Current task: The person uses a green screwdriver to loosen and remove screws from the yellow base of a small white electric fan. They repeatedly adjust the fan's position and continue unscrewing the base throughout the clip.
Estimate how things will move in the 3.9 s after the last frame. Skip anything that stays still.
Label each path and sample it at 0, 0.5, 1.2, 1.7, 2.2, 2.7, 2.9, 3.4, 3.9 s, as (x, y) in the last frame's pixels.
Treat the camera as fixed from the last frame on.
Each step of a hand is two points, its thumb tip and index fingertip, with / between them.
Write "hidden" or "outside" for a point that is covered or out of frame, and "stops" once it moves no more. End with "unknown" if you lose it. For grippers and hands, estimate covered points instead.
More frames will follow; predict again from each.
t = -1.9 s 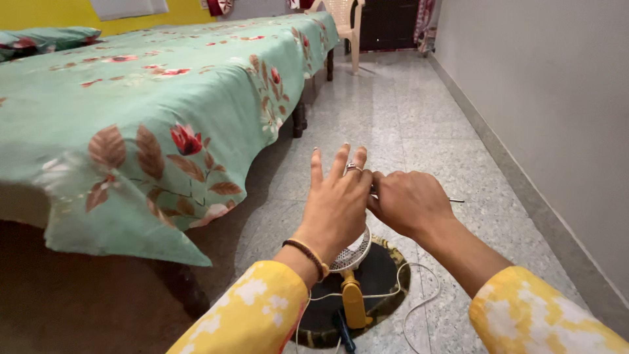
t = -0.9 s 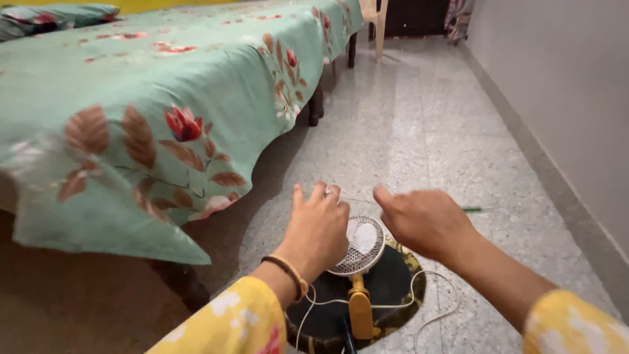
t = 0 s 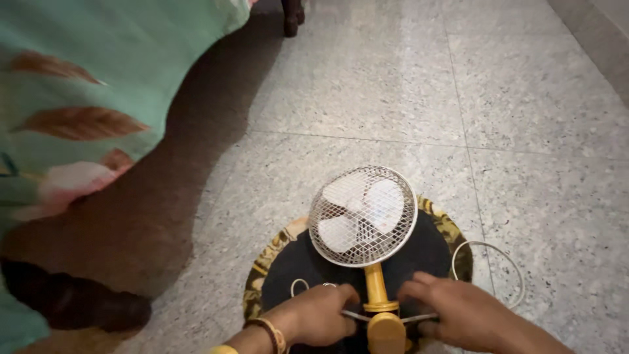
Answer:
small white fan with yellow clip base: (368, 241) (368, 241) (368, 257) (365, 258) (360, 255) (360, 258) (357, 255) (353, 248) (354, 247)
left hand: (355, 326)/(355, 303) (369, 332)/(357, 326) (377, 330)/(357, 327) (369, 323)/(356, 318) (368, 336)/(356, 306) outside/(360, 319) (373, 347)/(361, 305) (359, 305)/(355, 268) (362, 320)/(360, 272)
right hand: (423, 333)/(400, 299) outside/(380, 309) (395, 344)/(382, 308) (401, 324)/(386, 311) (395, 328)/(377, 311) outside/(378, 311) outside/(380, 307) (363, 353)/(369, 280) outside/(376, 288)

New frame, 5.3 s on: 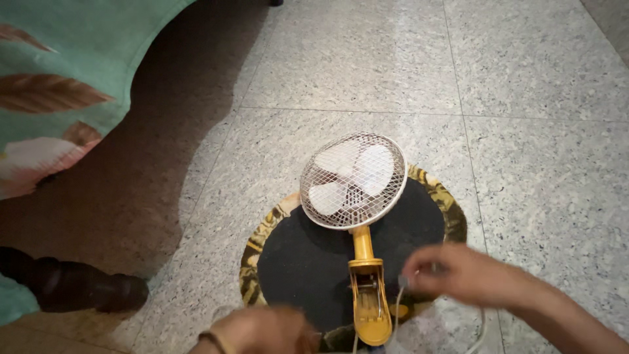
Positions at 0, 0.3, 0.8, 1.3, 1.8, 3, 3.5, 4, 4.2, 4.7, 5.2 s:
small white fan with yellow clip base: (358, 208) (357, 212) (371, 197) (432, 195) (389, 172) (403, 224) (406, 213) (395, 212) (380, 211) (347, 191) (341, 184)
left hand: outside (339, 267)/(340, 253) (370, 271)/(381, 262) (358, 242)/(360, 239) (338, 220)/(332, 203) (368, 247)/(340, 172) (364, 248)/(330, 157) (365, 246)/(325, 161) (352, 243)/(312, 170) (323, 223)/(275, 178) (307, 214)/(275, 186)
right hand: (403, 283)/(402, 282) (357, 252)/(374, 253) (390, 260)/(386, 245) (403, 246)/(399, 226) (386, 228)/(386, 212) (398, 258)/(401, 234) (438, 302)/(424, 290) (411, 296)/(410, 264) (402, 283)/(411, 278) (401, 259)/(407, 264) (412, 237)/(413, 243)

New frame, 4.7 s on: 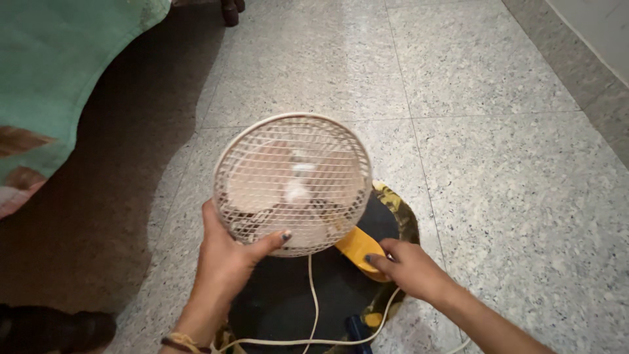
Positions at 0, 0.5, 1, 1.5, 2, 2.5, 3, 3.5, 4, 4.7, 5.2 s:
small white fan with yellow clip base: (305, 199) (299, 192) (347, 184) (341, 190) (297, 211) (291, 218) (336, 218) (337, 221) (431, 213) (464, 237) (494, 242)
green screwdriver: hidden hidden (473, 282) hidden hidden hidden hidden (498, 287) (559, 318) outside outside
round black mat with yellow patterned rim: (318, 280) (318, 280) (318, 280) (318, 280) (318, 280) (318, 280) (318, 280) (343, 262) (436, 254) (577, 242) (577, 242)
left hand: (284, 233)/(234, 194) (267, 226)/(235, 201) (267, 212)/(300, 220) (310, 267)/(306, 270) (202, 235)/(208, 233) (226, 254)/(232, 236) (267, 249)/(252, 220) (313, 313)/(316, 297) (332, 297)/(342, 296) (455, 190)/(443, 163) (458, 259)/(478, 197)
right hand: (369, 257)/(377, 261) (377, 235)/(381, 241) (399, 235)/(397, 239) (396, 239)/(395, 243) (387, 234)/(388, 235) (384, 214)/(395, 219) (424, 214)/(435, 214) (418, 239)/(430, 237) (521, 252)/(537, 243) (538, 295)/(565, 291) (611, 287)/(621, 285)

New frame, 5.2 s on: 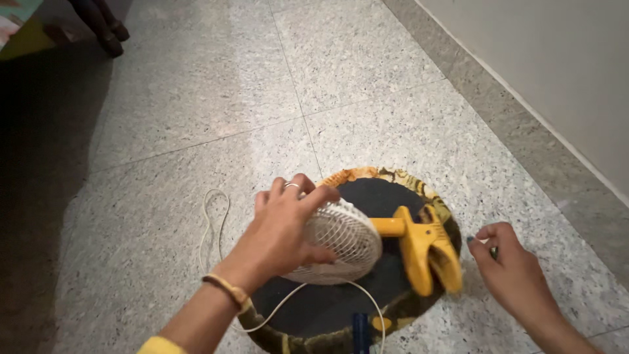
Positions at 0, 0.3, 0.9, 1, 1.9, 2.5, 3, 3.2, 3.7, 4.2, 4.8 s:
small white fan with yellow clip base: (359, 241) (324, 242) (314, 242) (312, 243) (287, 242) stops
green screwdriver: (494, 254) (464, 287) (434, 309) (420, 315) (437, 233) (409, 234) (404, 237) (392, 239) (393, 242) (390, 245) (389, 246)
left hand: (331, 267)/(339, 199) (293, 267)/(308, 200) (281, 276)/(294, 211) (282, 278)/(289, 216) (373, 285)/(342, 223) (374, 294)/(349, 230) (373, 292)/(347, 230) (370, 293)/(343, 234) stops
right hand: (475, 245)/(484, 240) (447, 273)/(445, 263) (435, 291)/(441, 280) (423, 303)/(427, 285) (436, 230)/(435, 231) (416, 233)/(407, 224) (418, 234)/(417, 232) (394, 229)/(412, 238) (398, 237)/(407, 235) (396, 238)/(408, 242) (401, 250)/(415, 252)

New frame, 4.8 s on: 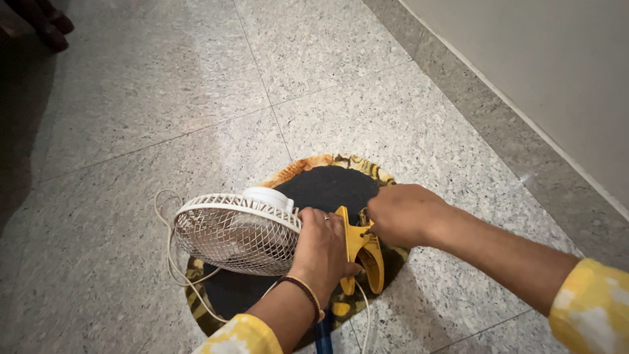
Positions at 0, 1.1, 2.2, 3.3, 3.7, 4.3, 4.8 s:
green screwdriver: (371, 225) hidden (381, 207) (387, 210) (388, 210) (384, 205) (378, 205)
left hand: (356, 273)/(328, 219) (360, 276)/(332, 233) (362, 233)/(365, 225) (379, 227)/(379, 214) (382, 230)/(379, 217) (377, 219)/(381, 204) (377, 217)/(374, 201)
right hand: (383, 227)/(396, 229) (370, 227)/(381, 225) (379, 189)/(402, 192) (382, 194)/(411, 210) (390, 202)/(408, 231) (385, 205)/(391, 210) (381, 192)/(382, 193)

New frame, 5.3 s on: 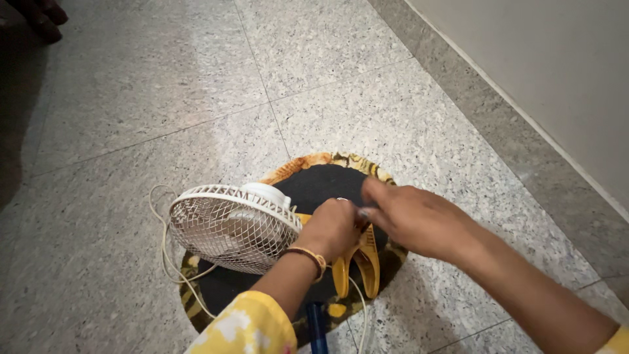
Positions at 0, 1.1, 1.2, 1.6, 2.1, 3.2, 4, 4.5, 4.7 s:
small white fan with yellow clip base: (265, 229) (264, 229) (264, 230) (264, 229) (264, 229) (271, 231) (271, 231) (268, 211) (269, 197)
green screwdriver: hidden (376, 218) (379, 223) (375, 223) (383, 212) (367, 229) (370, 230) (387, 208) (382, 205)
left hand: (355, 227)/(358, 225) (346, 229)/(362, 224) (346, 229)/(361, 223) (345, 227)/(362, 224) (346, 229)/(361, 223) (350, 316)/(359, 306) (353, 321)/(351, 304) (367, 292)/(361, 270) (357, 217)/(339, 201)
right hand: (371, 213)/(385, 219) (378, 210)/(399, 209) (384, 212)/(398, 217) (378, 223)/(382, 206) (366, 219)/(370, 198) (371, 220)/(375, 225) (378, 232)/(374, 217) (372, 215)/(380, 206) (370, 208)/(377, 201)

